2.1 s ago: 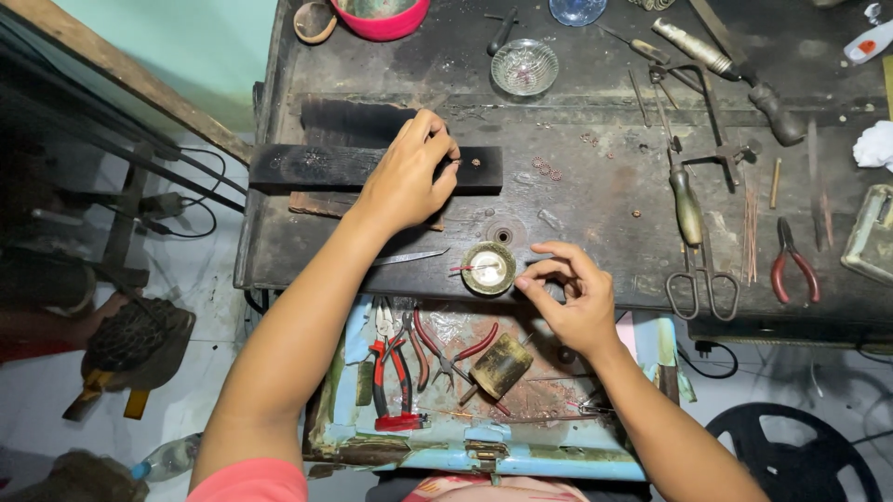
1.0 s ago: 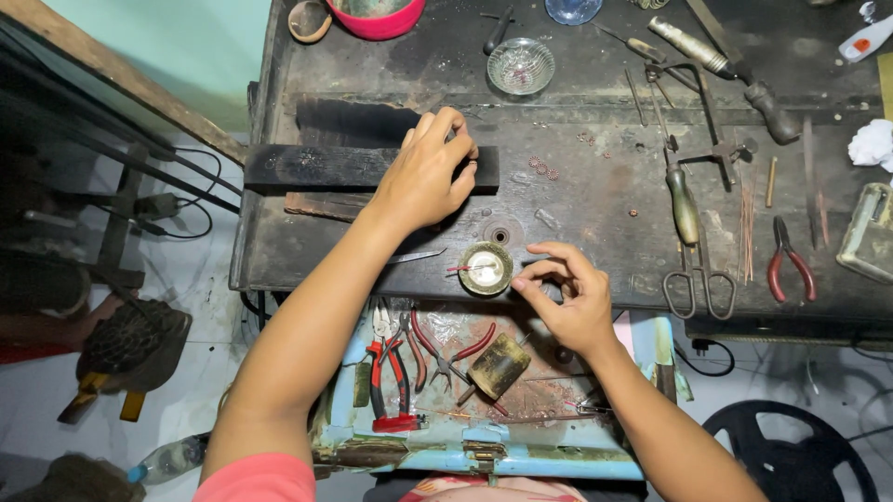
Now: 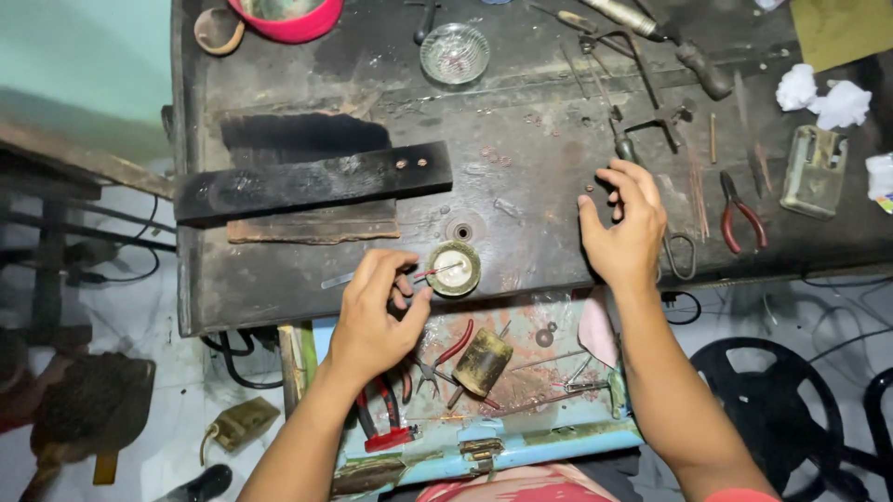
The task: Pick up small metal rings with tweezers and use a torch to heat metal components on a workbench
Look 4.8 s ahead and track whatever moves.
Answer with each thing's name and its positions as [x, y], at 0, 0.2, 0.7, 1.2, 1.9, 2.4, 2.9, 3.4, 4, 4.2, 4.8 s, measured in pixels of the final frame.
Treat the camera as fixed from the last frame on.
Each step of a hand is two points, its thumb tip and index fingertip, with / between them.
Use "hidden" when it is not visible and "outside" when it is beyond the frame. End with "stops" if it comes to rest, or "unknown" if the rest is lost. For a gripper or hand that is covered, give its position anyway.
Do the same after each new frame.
small copper flower-shaped piece: [589, 188] [589, 188] [576, 203] [490, 258] [491, 257] [490, 259] [491, 258] [492, 258] [490, 258] [489, 260] [483, 272]
left hand: [423, 290]/[414, 262] [428, 298]/[419, 269] [419, 285]/[420, 276] [420, 279]/[421, 280] stops
right hand: [587, 199]/[601, 175] [588, 196]/[594, 180] [574, 203]/[575, 195] [496, 265]/[495, 251] [499, 261]/[500, 246] [496, 262]/[497, 250] [494, 263]/[498, 248] [497, 264]/[499, 251] [496, 264]/[497, 252] [494, 265]/[495, 254] [487, 277]/[490, 268]

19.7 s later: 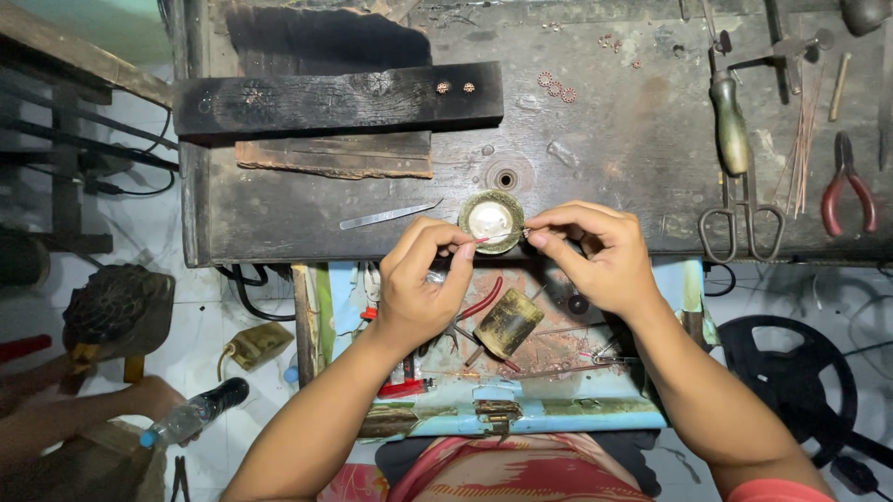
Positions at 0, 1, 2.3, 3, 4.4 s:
thin red-handled applicator brush: [491, 238] [491, 239] [493, 239] [493, 239] [475, 210]
small copper flower-shaped piece: [526, 231] [526, 232] [525, 230] [527, 233] [526, 271]
left hand: [469, 242]/[469, 242] [469, 241]/[472, 241] [468, 241]/[470, 242] [467, 242]/[466, 245] [519, 277]/[526, 262]
right hand: [532, 233]/[529, 228] [529, 235]/[529, 228] [530, 232]/[530, 223] [532, 235]/[532, 228] [532, 279]/[551, 268]

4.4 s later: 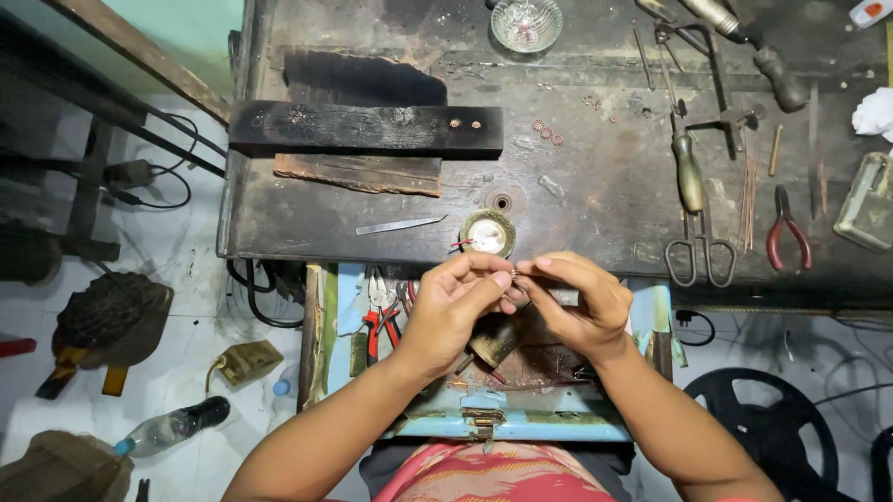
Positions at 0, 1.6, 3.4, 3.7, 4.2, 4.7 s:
small copper flower-shaped piece: [513, 271] hidden hidden [444, 113] stops
left hand: [507, 278]/[513, 268] [431, 128]/[425, 124] [580, 340]/[579, 315] [528, 322]/[522, 288] [436, 405]/[432, 406] [458, 410]/[452, 405]
right hand: [518, 274]/[533, 262] [529, 251]/[543, 219] [398, 260]/[397, 232] [474, 332]/[457, 296] [606, 390]/[614, 381] [608, 371]/[612, 371]

